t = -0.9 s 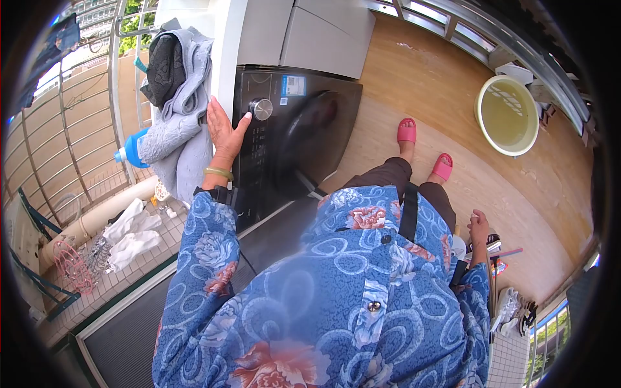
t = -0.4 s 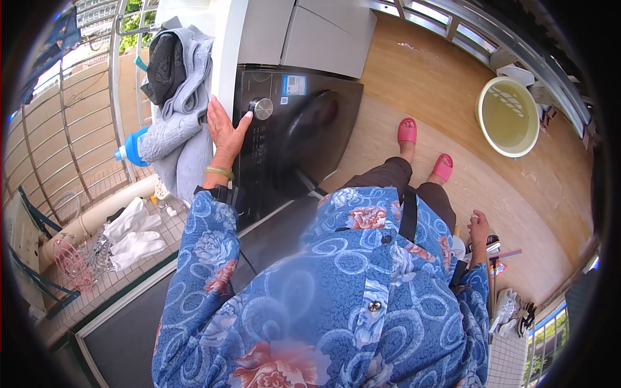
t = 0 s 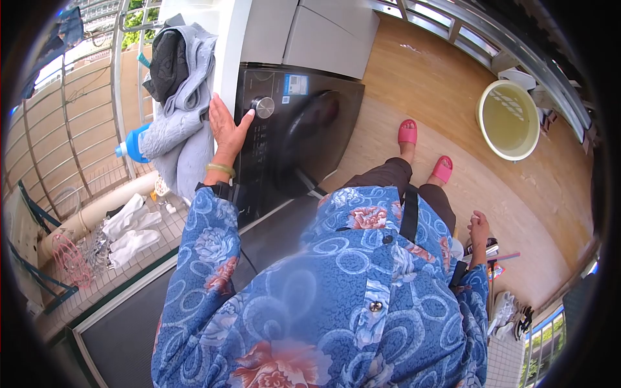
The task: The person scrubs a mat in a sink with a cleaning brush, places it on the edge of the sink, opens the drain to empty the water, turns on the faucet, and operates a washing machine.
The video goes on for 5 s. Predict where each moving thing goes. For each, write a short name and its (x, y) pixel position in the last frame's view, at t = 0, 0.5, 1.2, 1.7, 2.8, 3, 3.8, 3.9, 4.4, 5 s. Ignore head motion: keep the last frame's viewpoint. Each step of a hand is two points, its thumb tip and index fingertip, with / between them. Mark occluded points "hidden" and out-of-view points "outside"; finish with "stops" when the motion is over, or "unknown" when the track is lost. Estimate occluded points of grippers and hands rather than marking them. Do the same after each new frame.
right hand: (474, 216)/(475, 211) (475, 218)/(476, 212) (472, 222)/(474, 215) (483, 220)/(486, 214) (476, 241)/(480, 236) (465, 250)/(470, 245) (457, 238)/(463, 235) (455, 237)/(461, 235) (456, 230)/(460, 227) (459, 235)/(464, 232)

